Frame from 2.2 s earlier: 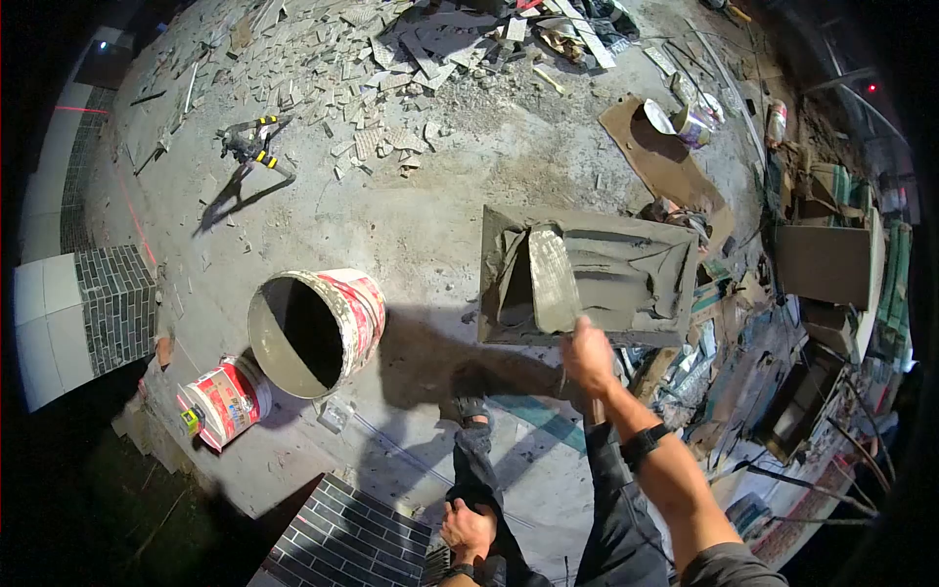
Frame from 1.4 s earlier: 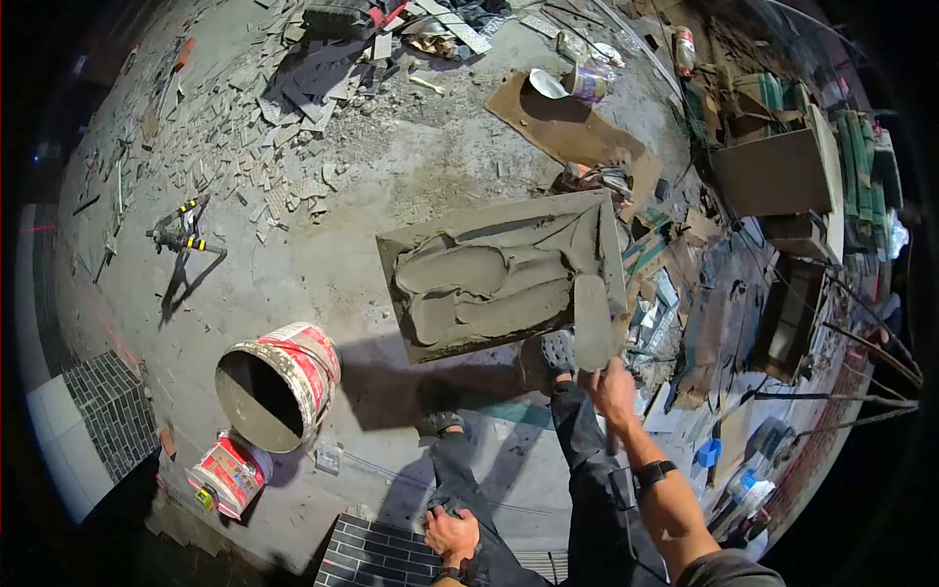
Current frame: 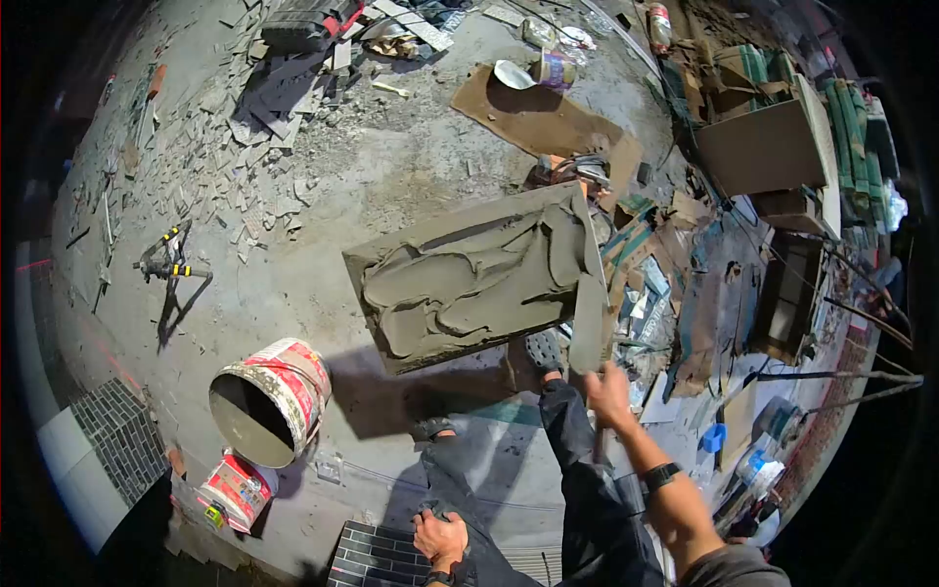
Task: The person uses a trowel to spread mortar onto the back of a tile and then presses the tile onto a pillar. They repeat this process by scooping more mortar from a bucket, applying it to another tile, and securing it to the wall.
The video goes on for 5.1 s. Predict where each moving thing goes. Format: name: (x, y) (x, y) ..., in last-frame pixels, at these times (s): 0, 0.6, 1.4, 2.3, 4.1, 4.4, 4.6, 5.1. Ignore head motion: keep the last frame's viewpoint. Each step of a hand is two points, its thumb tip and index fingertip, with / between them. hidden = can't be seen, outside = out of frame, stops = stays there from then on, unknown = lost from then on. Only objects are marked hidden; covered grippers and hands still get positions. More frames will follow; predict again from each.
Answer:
steel trowel with wooden handle: (587, 343) (562, 272) (446, 389) (463, 319) hidden hidden hidden hidden
left hand: (447, 516)/(430, 516) (448, 522)/(433, 520) (436, 528)/(423, 527) (433, 530)/(419, 529) unknown
right hand: (587, 373)/(598, 371) (578, 301)/(585, 302) (470, 419)/(478, 415) (495, 341)/(499, 338) unknown

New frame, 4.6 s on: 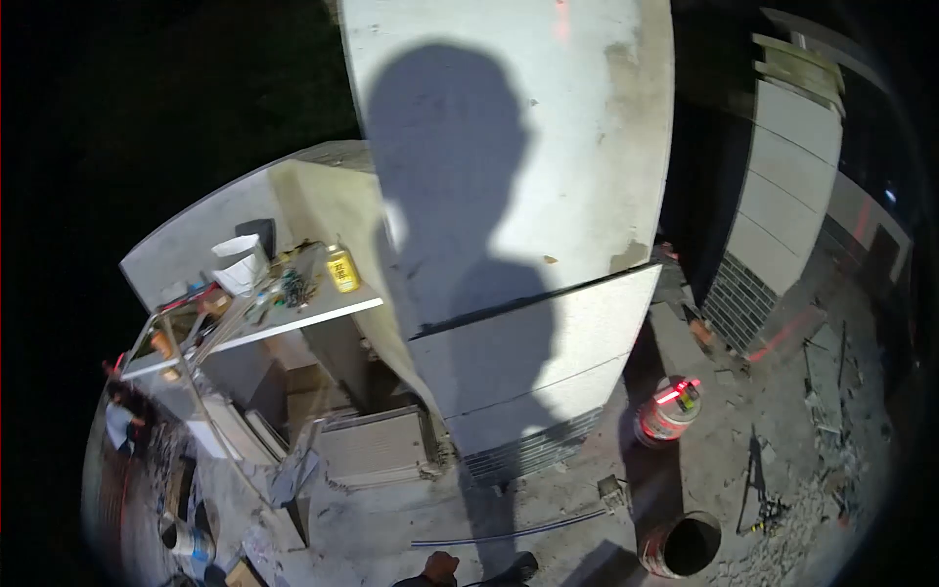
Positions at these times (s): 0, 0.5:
left hand: (459, 555)/(454, 564) (482, 521)/(476, 526)

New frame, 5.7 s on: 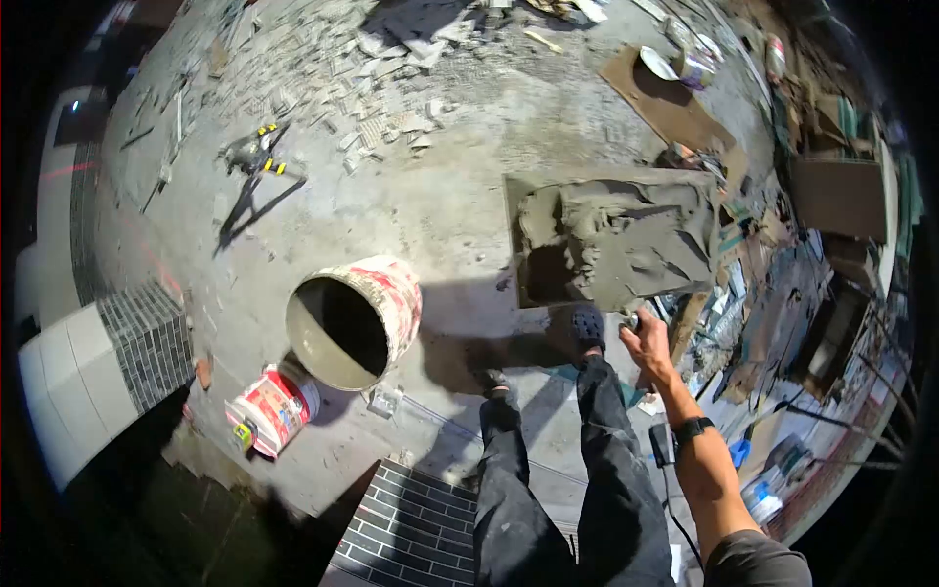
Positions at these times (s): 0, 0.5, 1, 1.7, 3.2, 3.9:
steel trowel with wooden handle: hidden (384, 361) (415, 367) (440, 365) (686, 313) (676, 270)

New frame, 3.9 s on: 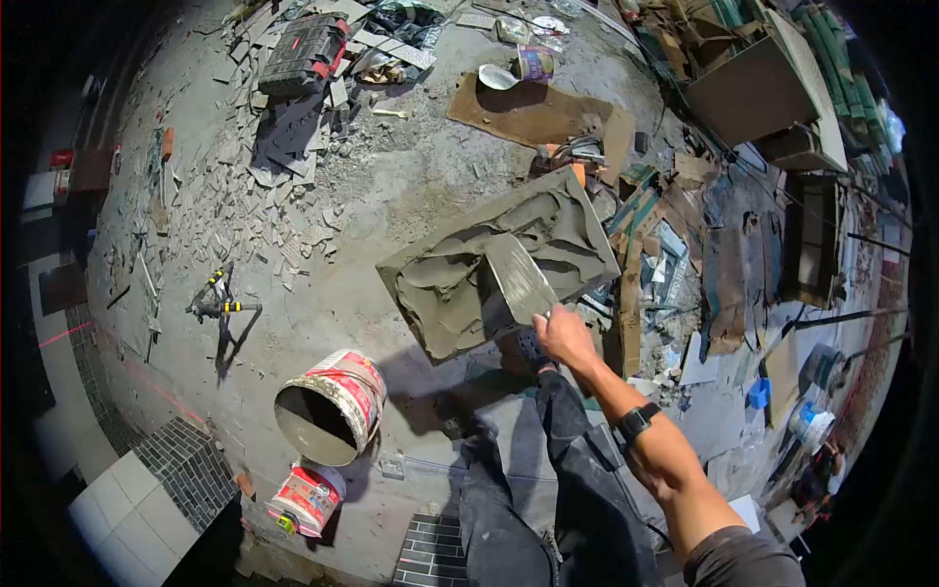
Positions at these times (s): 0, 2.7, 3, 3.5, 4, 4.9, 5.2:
steel trowel with wooden handle: (528, 293) hidden (447, 335) (451, 327) (453, 293) (523, 337) (527, 310)

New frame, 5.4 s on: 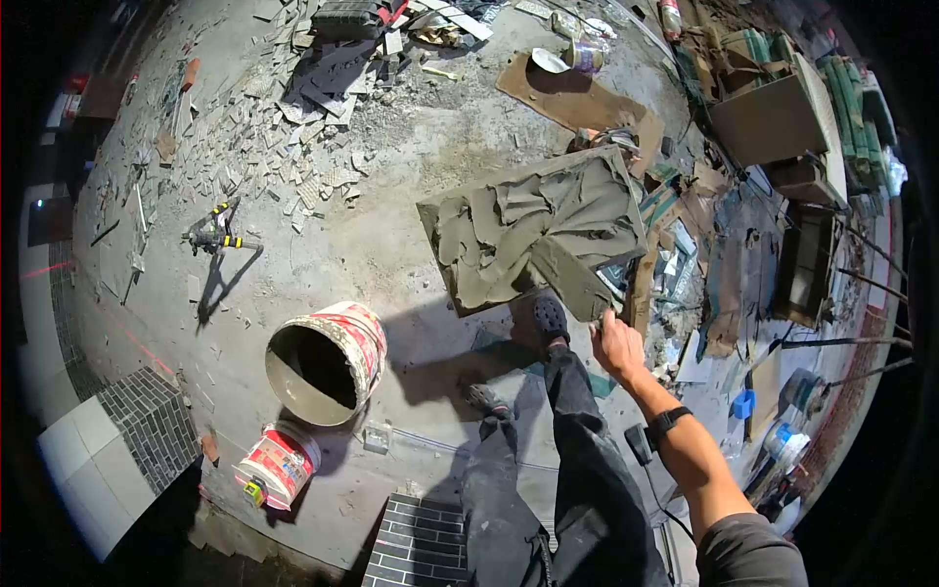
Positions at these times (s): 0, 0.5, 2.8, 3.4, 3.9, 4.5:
steel trowel with wooden handle: (581, 291) (595, 285) hidden (347, 421) (374, 401) (374, 401)
right hand: (594, 325)/(610, 323) (632, 308)/(633, 300) unknown

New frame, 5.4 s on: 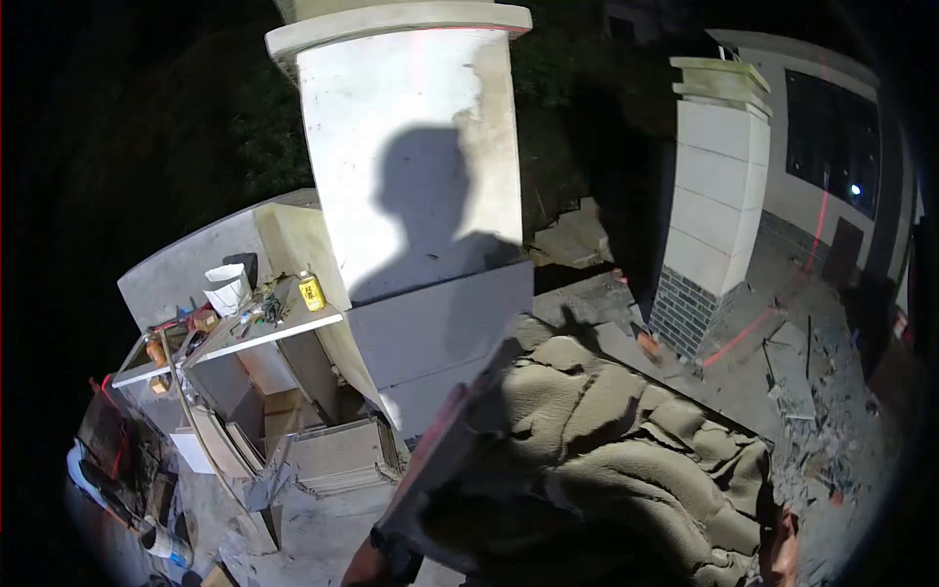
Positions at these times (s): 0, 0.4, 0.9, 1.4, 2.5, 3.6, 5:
large rectangular speckled tile: (594, 470) (465, 383) (404, 223) (414, 223) (435, 220) (461, 210) (408, 234)
left hand: (451, 420)/(470, 392) (308, 340)/(317, 318) (298, 255)/(308, 253) (318, 246)/(325, 261) (339, 254)/(320, 268) (382, 232)/(350, 212) (389, 243)/(363, 230)
right hand: (786, 521)/(779, 511) (689, 391)/(680, 389) (549, 200)/(552, 210) (534, 196)/(541, 211) (520, 202)/(535, 208) (468, 206)/(478, 184) (464, 182)/(469, 157)

